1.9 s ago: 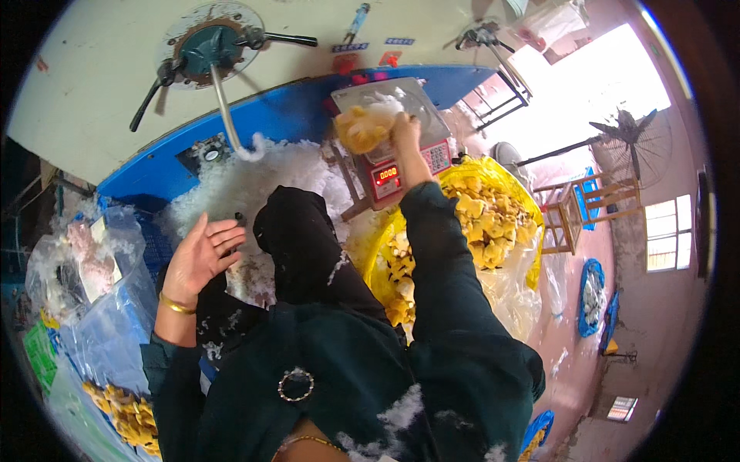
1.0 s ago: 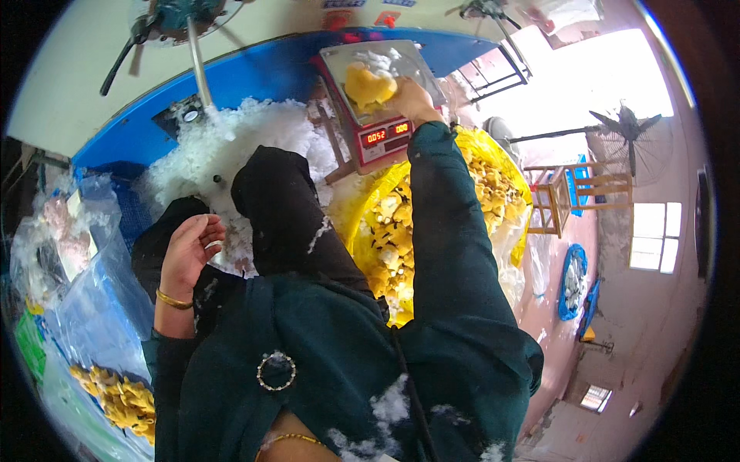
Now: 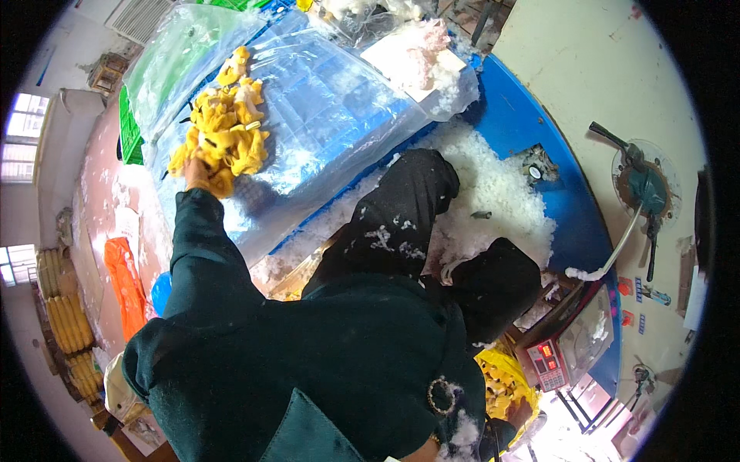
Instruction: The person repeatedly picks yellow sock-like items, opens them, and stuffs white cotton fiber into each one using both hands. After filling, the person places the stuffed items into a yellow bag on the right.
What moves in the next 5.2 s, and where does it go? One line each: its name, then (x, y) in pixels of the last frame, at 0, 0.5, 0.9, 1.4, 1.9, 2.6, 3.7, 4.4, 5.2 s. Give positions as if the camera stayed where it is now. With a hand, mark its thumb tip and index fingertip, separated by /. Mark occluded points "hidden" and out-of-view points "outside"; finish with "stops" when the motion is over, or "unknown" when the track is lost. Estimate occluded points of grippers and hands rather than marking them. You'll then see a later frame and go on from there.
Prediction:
yellow plush toy: hidden hidden hidden hidden (213, 106) (497, 232) (593, 264) (561, 277) (569, 273)
bunch of unstuffed yellow plush skins: (225, 129) (263, 108) (269, 104) (282, 106) (283, 112) (295, 116) stops
left hand: (202, 145)/(206, 145) (242, 89)/(221, 93) (217, 125)/(213, 132) (220, 73)/(220, 72) (237, 90)/(236, 86) (503, 213)/(508, 202) (593, 238)/(597, 237) (564, 277)/(564, 272) (563, 280)/(569, 275)
right hand: (525, 397)/(529, 396) (544, 361)/(551, 357) (535, 367)/(537, 366) (542, 352)/(550, 345) (536, 328)/(538, 329) (506, 222)/(512, 211) (594, 277)/(596, 282) (566, 285)/(575, 281) (577, 283)/(584, 281)

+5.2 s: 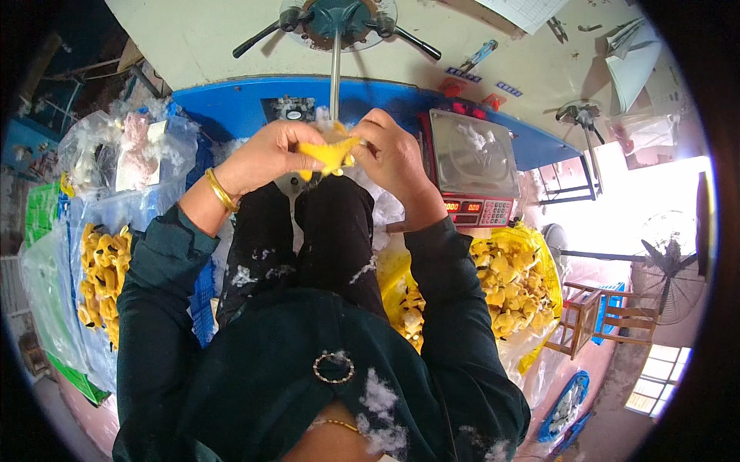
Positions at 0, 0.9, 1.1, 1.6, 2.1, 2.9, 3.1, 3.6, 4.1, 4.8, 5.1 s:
yellow plush toy: (327, 155) (330, 114) (328, 109) (326, 128) (340, 148) (335, 122) (338, 114) (331, 125) (335, 146) (335, 99) (333, 106)
left hand: (321, 168)/(324, 158) (316, 89)/(320, 81) (318, 82)/(310, 80) (347, 73)/(331, 77) (347, 104)/(334, 110) (345, 102)/(325, 121) (349, 118)/(321, 124) (331, 149)/(313, 132) (328, 158)/(304, 141) (339, 140)/(326, 142) (329, 140)/(324, 132)
right hand: (354, 149)/(357, 140) (337, 133)/(349, 128) (337, 130)/(348, 124) (334, 125)/(340, 137) (334, 134)/(354, 142) (337, 124)/(350, 129) (364, 87)/(354, 104) (361, 92)/(351, 107) (351, 109)/(340, 108) (340, 79)/(329, 77) (332, 81)/(322, 78)

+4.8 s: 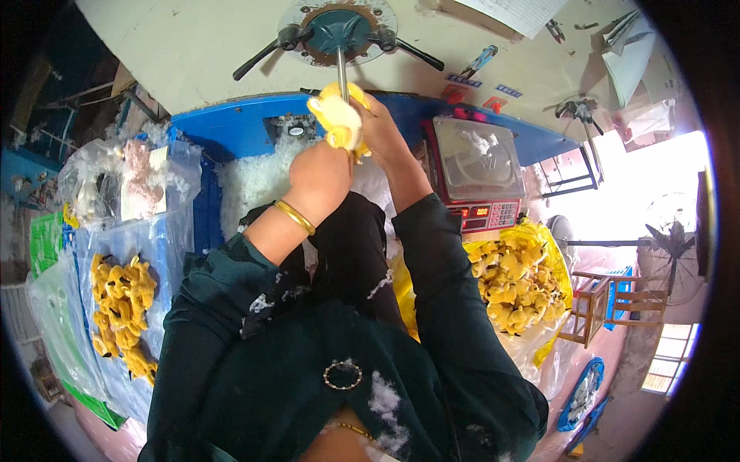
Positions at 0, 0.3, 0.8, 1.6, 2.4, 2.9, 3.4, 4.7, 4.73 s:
yellow plush toy: (340, 118) (337, 127) (337, 143) (336, 104) (357, 146) (377, 148) (373, 126) (339, 186) (339, 189)
left hand: (347, 159)/(334, 162) (336, 159)/(330, 152) (348, 175)/(348, 176) (337, 118)/(338, 119) (350, 162)/(364, 146) (373, 143)/(382, 139) (373, 118)/(385, 124) (351, 180)/(361, 176) (350, 184)/(360, 181)
right hand: (343, 97)/(332, 95) (335, 100)/(324, 97) (342, 107)/(330, 109) (348, 68)/(338, 75) (370, 108)/(354, 114) (366, 95)/(344, 106) (366, 83)/(342, 94) (358, 133)/(342, 137) (359, 137)/(345, 141)

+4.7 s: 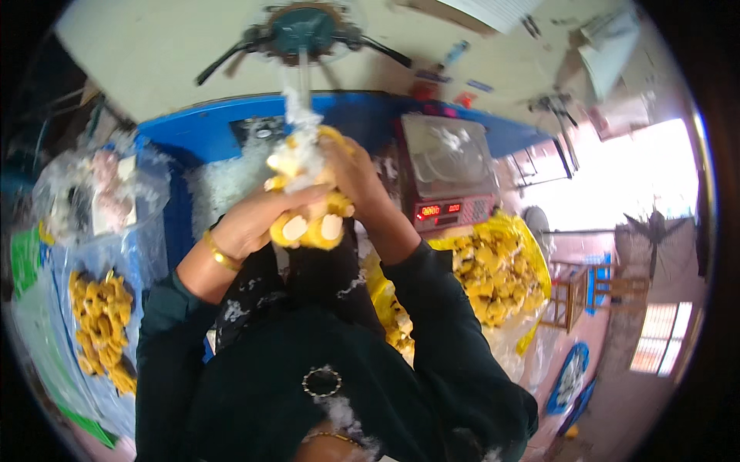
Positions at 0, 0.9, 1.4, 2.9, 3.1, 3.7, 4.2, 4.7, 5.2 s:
yellow plush toy: (308, 193) (442, 161) (330, 236) hidden hidden hidden hidden hidden hidden
yellow plush toy: hidden hidden hidden (129, 275) (199, 254) (291, 258) (313, 172) (313, 148) (303, 127)
left hand: (317, 189)/(327, 185) (294, 229)/(300, 234) (317, 227)/(317, 196) (133, 285)/(111, 281) (201, 267)/(174, 240) (283, 258)/(285, 242) (297, 186)/(296, 172) (285, 138)/(294, 127) (285, 101)/(284, 95)
right hand: (326, 139)/(312, 143) (464, 188)/(484, 169) (356, 234)/(360, 223) (291, 230)/(284, 217) (225, 234)/(223, 232) (295, 235)/(288, 231) (336, 170)/(339, 162) (329, 159)/(338, 152) (299, 148)/(322, 142)

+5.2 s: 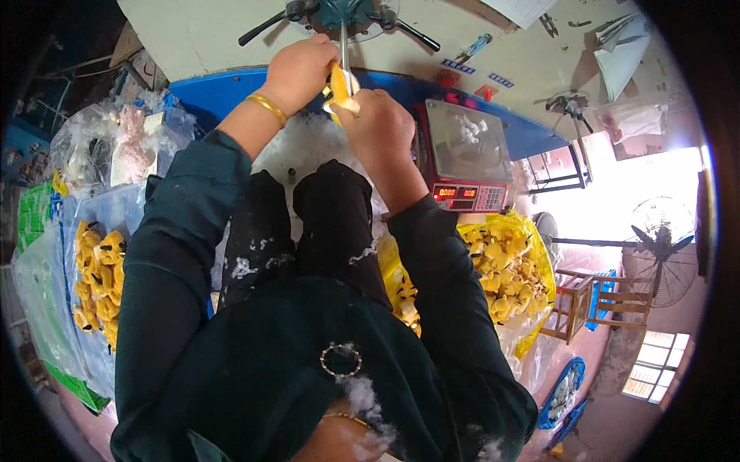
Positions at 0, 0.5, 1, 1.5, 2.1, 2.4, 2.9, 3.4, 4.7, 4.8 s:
yellow plush toy: (341, 91) (341, 128) (355, 137) (366, 111) (343, 121) (359, 101) (345, 123) (347, 99) (335, 97) (333, 111)
left hand: (327, 67)/(327, 61) (362, 73)/(348, 79) (355, 95)/(348, 98) (362, 97)/(341, 98) (360, 91)/(332, 115) (360, 126)/(334, 115) (329, 145)/(320, 130) (341, 103)/(333, 128) (357, 116)/(356, 114) (350, 126)/(349, 121)
right hand: (335, 109)/(357, 108) (339, 131)/(354, 134) (345, 120)/(370, 131) (369, 106)/(368, 97) (355, 106)/(359, 110) (369, 55)/(359, 67) (370, 95)/(357, 101) (359, 74)/(342, 78) (357, 64)/(358, 69) (357, 74)/(355, 83)

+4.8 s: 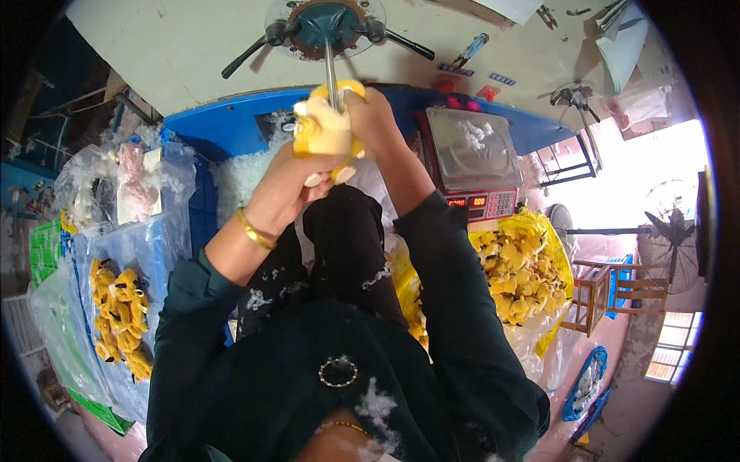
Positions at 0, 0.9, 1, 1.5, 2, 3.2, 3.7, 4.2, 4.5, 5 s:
yellow plush toy: (326, 131) (327, 131) (330, 142) (337, 142) (340, 140) (318, 168) (458, 156) (456, 160) (436, 172) hidden
left hand: (340, 155)/(340, 148) (317, 132)/(318, 131) (321, 148)/(324, 145) (340, 131)/(356, 132) (346, 117)/(362, 121) (318, 153)/(339, 165) (283, 197)/(299, 207) (299, 222)/(310, 229) (291, 226)/(302, 232) (167, 262)/(158, 266)
right hand: (344, 92)/(345, 100) (353, 95)/(342, 101) (349, 98)/(336, 104) (317, 105)/(313, 110) (319, 106)/(314, 106) (345, 131)/(344, 126) (495, 171)/(497, 174) (469, 176)/(478, 152) (451, 199)/(453, 190) (508, 278)/(513, 267)

